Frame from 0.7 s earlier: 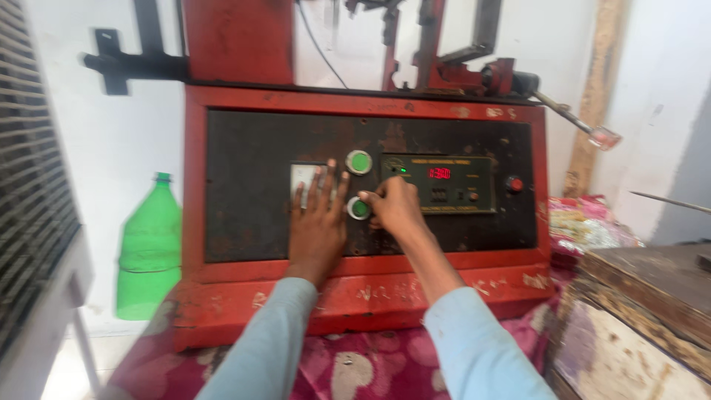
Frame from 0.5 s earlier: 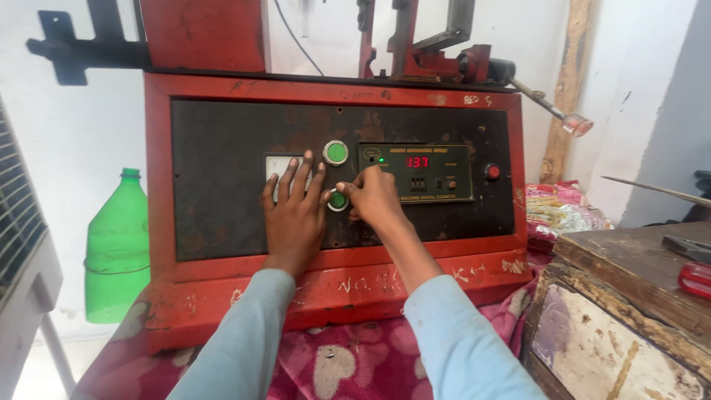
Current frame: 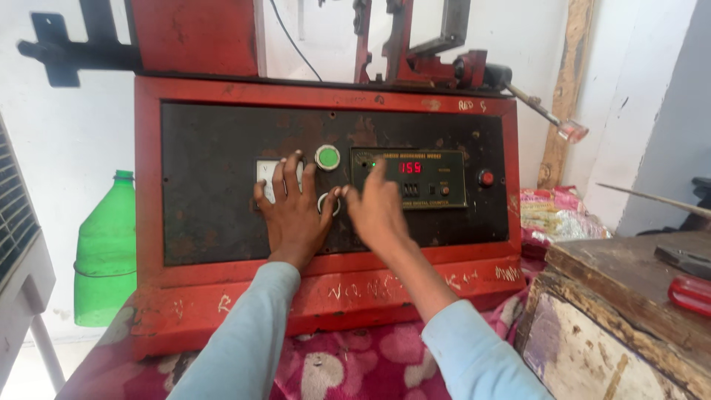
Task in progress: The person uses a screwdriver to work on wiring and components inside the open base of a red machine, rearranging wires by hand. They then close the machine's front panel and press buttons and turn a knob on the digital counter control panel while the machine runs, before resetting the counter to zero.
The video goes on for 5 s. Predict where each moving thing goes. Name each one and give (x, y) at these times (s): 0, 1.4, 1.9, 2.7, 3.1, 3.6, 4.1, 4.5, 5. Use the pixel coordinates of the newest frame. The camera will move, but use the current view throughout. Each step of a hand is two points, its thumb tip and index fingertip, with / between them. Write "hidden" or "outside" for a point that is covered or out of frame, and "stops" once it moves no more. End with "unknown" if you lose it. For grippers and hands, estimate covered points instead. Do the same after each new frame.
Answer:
left hand: (342, 183)/(315, 155) (353, 192)/(317, 152) (353, 169)/(323, 127) (304, 77)/outside (308, 83)/(301, 9) (339, 105)/(314, 25) (316, 113)/(313, 44) (377, 203)/(392, 161) (381, 201)/(385, 190)
right hand: (343, 185)/(376, 158) (354, 181)/(373, 166) (349, 138)/(376, 97) (327, 62)/(348, 13) (344, 63)/(365, 18) (348, 78)/(359, 33) (373, 100)/(382, 59) (398, 200)/(394, 157) (430, 197)/(425, 168)

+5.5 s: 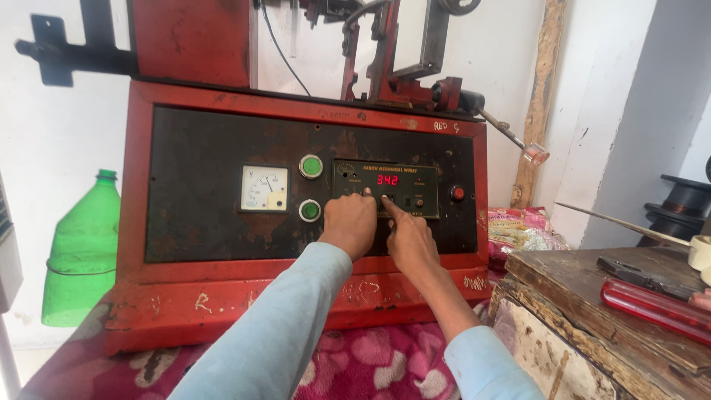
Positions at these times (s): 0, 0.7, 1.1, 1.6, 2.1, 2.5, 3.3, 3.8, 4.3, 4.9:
left hand: (367, 214)/(365, 211) (360, 236)/(363, 184) (360, 238)/(365, 184) (358, 238)/(366, 185) (356, 244)/(365, 188) (321, 232)/(343, 200) (309, 183)/(308, 143) (312, 184)/(310, 145) (308, 193)/(308, 159) (303, 206)/(307, 171)
right hand: (393, 220)/(383, 192) (401, 225)/(393, 198) (401, 223)/(396, 198) (384, 213)/(378, 174) (405, 223)/(403, 177) (379, 204)/(371, 157) (376, 79)/(372, 28) (372, 94)/(364, 50) (329, 188)/(331, 167) (315, 166)/(326, 170)

